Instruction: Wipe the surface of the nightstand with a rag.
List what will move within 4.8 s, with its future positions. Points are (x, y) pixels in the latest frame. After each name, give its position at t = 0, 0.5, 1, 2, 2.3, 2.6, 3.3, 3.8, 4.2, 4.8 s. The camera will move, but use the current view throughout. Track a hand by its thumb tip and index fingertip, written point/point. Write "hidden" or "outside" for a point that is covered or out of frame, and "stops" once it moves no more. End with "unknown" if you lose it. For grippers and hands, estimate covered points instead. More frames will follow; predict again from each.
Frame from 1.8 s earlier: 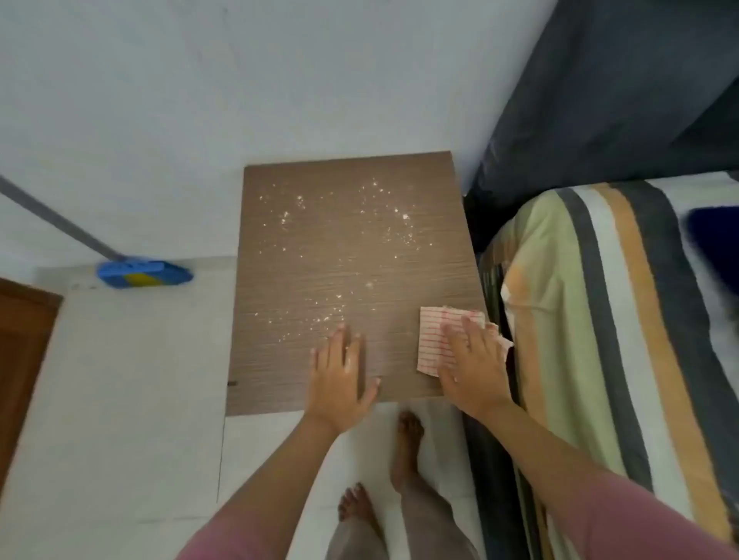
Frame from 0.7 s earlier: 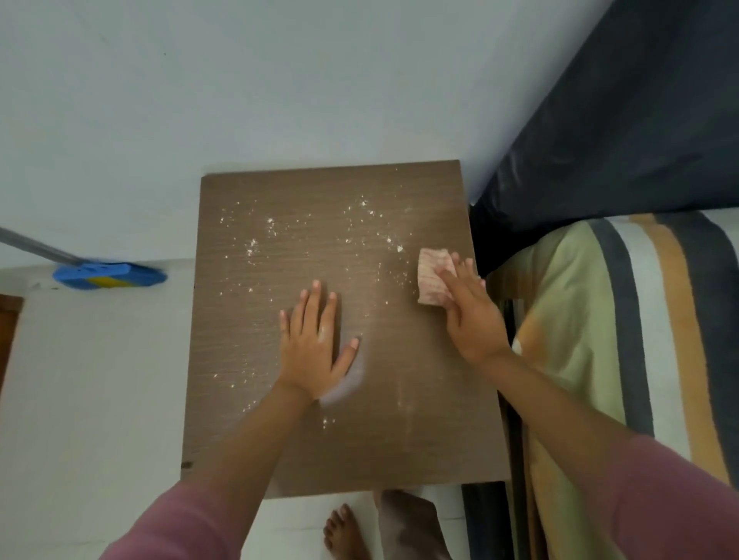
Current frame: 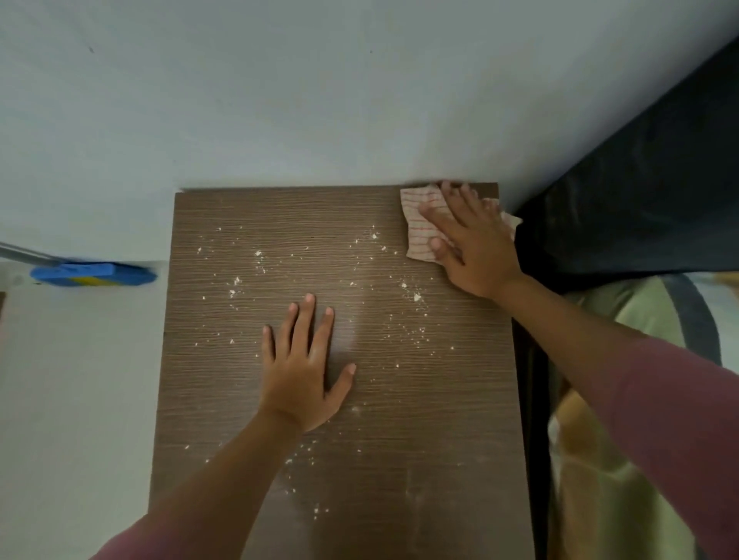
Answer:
red-and-white striped rag: (447, 224) (448, 342) (452, 486) outside outside (456, 488) (461, 250) (397, 224) (376, 258) (376, 385)
left hand: (351, 365)/(326, 312) (352, 363)/(326, 312) outside/(342, 496) outside/(342, 497) outside/(337, 495) (343, 503)/(320, 437) (332, 342)/(308, 294) (332, 346)/(307, 299) (332, 345)/(309, 299) (300, 428)/(280, 379)
right hand: (433, 236)/(425, 203) (432, 356)/(421, 317) (433, 499)/(425, 451) outside outside (467, 505)/(463, 463) (453, 258)/(461, 228) (387, 232)/(384, 200) (369, 264)/(353, 246) (369, 396)/(353, 368)

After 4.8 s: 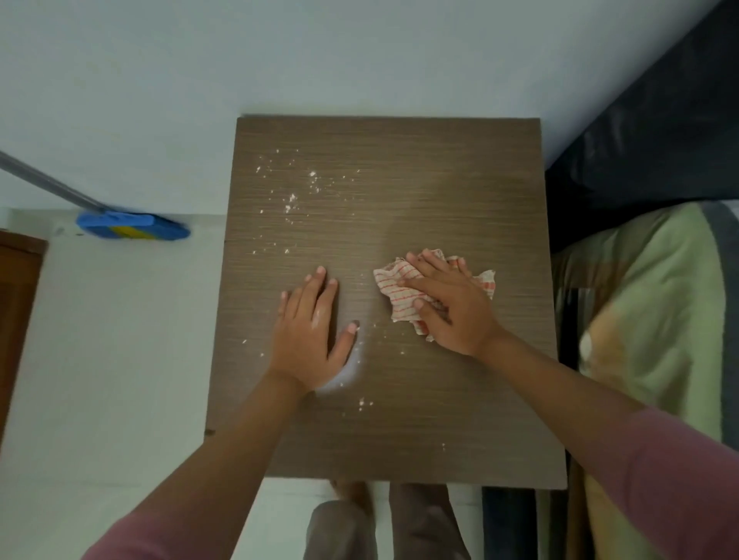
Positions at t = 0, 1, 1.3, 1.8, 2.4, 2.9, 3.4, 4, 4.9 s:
red-and-white striped rag: (423, 291) (417, 425) (420, 454) (413, 481) (429, 401) (478, 245) (467, 159) (387, 156) (352, 256)
left hand: (354, 322)/(333, 284) (340, 405)/(314, 349) (340, 405)/(312, 348) (338, 404)/(312, 348) (329, 386)/(307, 333) (298, 269)/(275, 231) (299, 272)/(275, 233) (300, 271)/(275, 234) (297, 288)/(273, 246)
right hand: (417, 298)/(401, 277) (409, 432)/(398, 400) (412, 467)/(400, 425) (418, 489)/(401, 459) (439, 396)/(429, 379) (477, 244)/(492, 219) (456, 156)/(477, 131) (372, 161)/(372, 130) (336, 257)/(332, 234)

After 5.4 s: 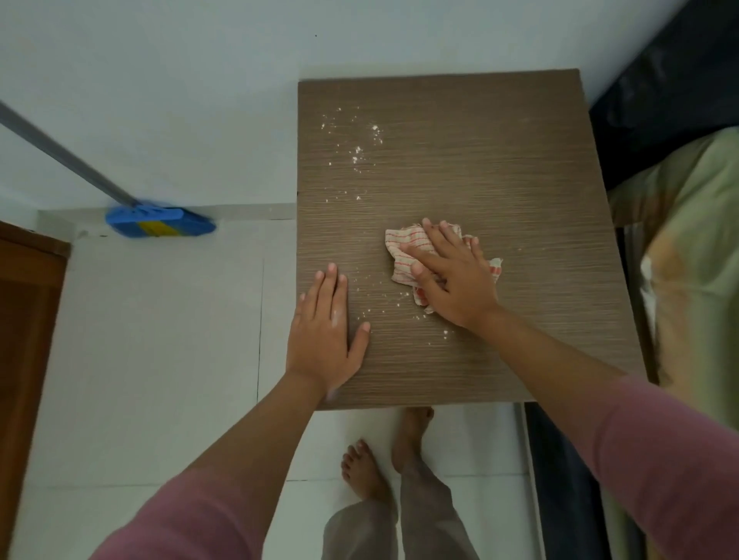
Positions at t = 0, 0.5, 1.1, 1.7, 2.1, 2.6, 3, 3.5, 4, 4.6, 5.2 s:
red-and-white striped rag: (431, 262) (434, 317) (442, 410) (564, 272) (509, 251) (509, 354) (494, 378) (497, 196) (476, 112) (395, 100) (354, 106)
left hand: (364, 320)/(339, 279) (366, 321)/(340, 278) (367, 320)/(340, 277) (366, 319)/(339, 276) (367, 320)/(340, 277) (369, 323)/(341, 279) (367, 323)/(338, 281) (362, 251)/(334, 218) (360, 198)/(328, 164) stops
right hand: (415, 262)/(405, 242) (420, 319)/(411, 292) (441, 417)/(427, 389) (578, 262)/(573, 253) (500, 255)/(503, 229) (502, 366)/(499, 328) (499, 357)/(491, 368) (506, 178)/(498, 182) (469, 110)/(477, 93) (378, 108)/(378, 86) (339, 117)/(330, 100)

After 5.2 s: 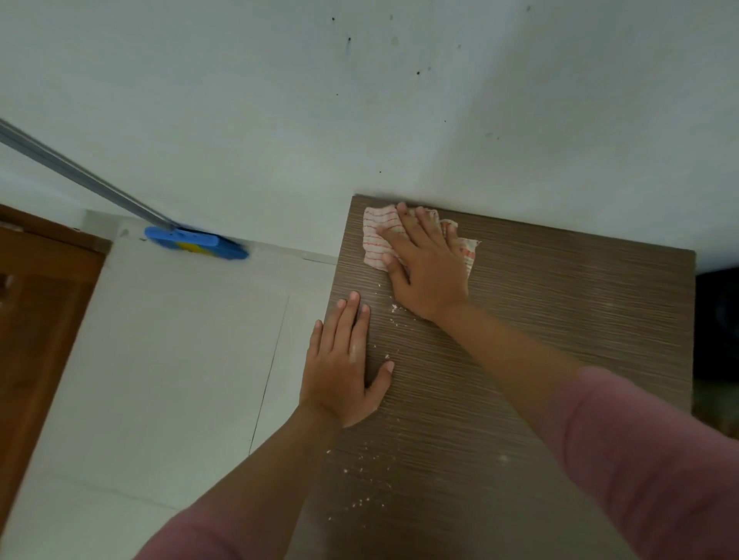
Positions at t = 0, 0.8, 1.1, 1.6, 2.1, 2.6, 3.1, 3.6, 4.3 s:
red-and-white striped rag: (408, 242) (380, 287) (378, 327) (375, 396) (375, 438) (371, 485) (372, 558) outside outside
left hand: (390, 359)/(362, 308) (368, 415)/(343, 359) (335, 532)/(317, 462) (336, 537)/(321, 464) outside/(308, 493) outside/(304, 494) stops
right hand: (387, 254)/(382, 227) (364, 299)/(350, 276) (363, 339)/(351, 314) (357, 410)/(349, 377) (352, 455)/(347, 419) (351, 500)/(345, 466) outside/(342, 538) outside outside

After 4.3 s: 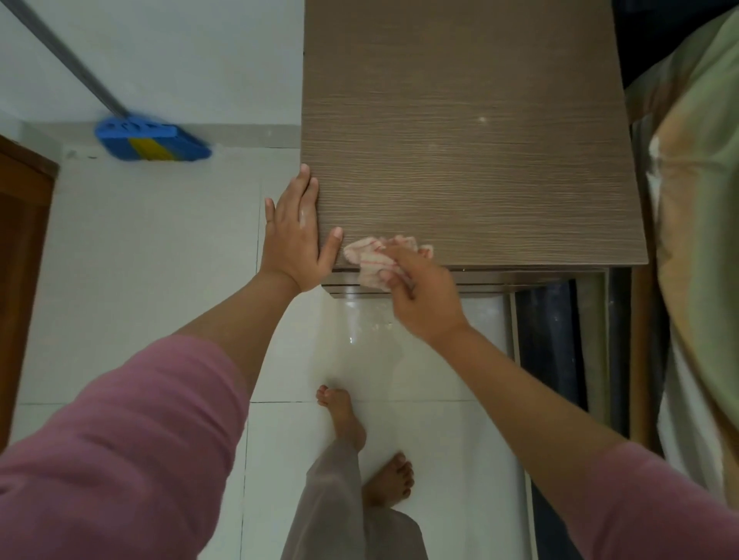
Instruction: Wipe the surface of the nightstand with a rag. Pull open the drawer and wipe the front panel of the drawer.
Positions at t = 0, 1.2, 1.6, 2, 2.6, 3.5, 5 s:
red-and-white striped rag: (382, 261) (432, 86) (394, 27) outside (321, 80) (342, 234) (372, 263)
left hand: (340, 228)/(314, 185) (357, 182)/(321, 146) (356, 182)/(321, 152) (356, 187)/(320, 153) (356, 185)/(320, 147) (315, 259)/(304, 231) (310, 260)/(315, 236)
right hand: (386, 274)/(378, 249) (419, 91)/(443, 68) (383, 31)/(401, 7) outside (318, 86)/(311, 61) (338, 245)/(333, 216) (380, 281)/(364, 254)

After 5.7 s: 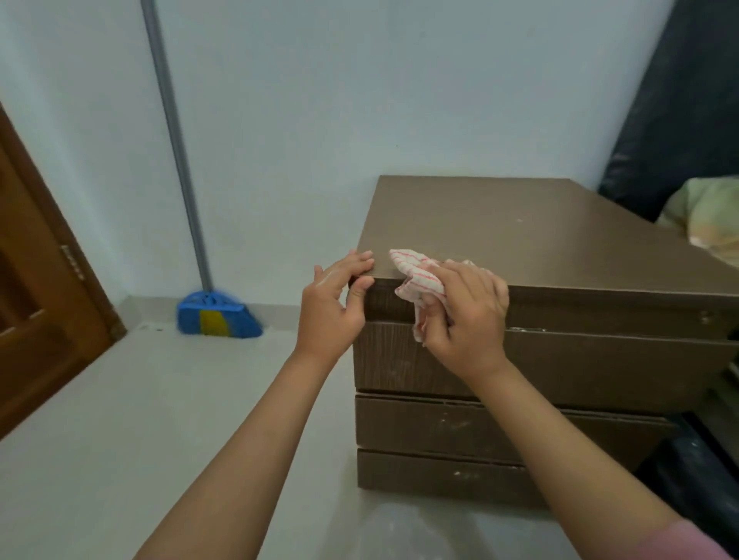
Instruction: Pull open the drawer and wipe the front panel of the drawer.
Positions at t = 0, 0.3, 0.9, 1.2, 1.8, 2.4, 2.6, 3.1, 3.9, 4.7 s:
red-and-white striped rag: (421, 286) (428, 291) (427, 291) (428, 292) (428, 343) (488, 347) (495, 349) (594, 359) (728, 360) (707, 411)
brown wooden drawer: (533, 368) (533, 368) (533, 368) (530, 371) (545, 392) (547, 389) (548, 389) (544, 387) (537, 389) (540, 393)
left hand: (367, 276)/(376, 261) (369, 286)/(371, 268) (365, 332)/(364, 313) (362, 328)/(362, 314) (360, 347)/(362, 332) stops
right hand: (430, 289)/(427, 269) (430, 289)/(424, 278) (428, 287)/(424, 279) (430, 281)/(428, 284) (405, 347)/(441, 318) (465, 336)/(481, 306) (472, 343)/(474, 325) (576, 355)/(574, 340) (729, 355)/(731, 342) (702, 390)/outside

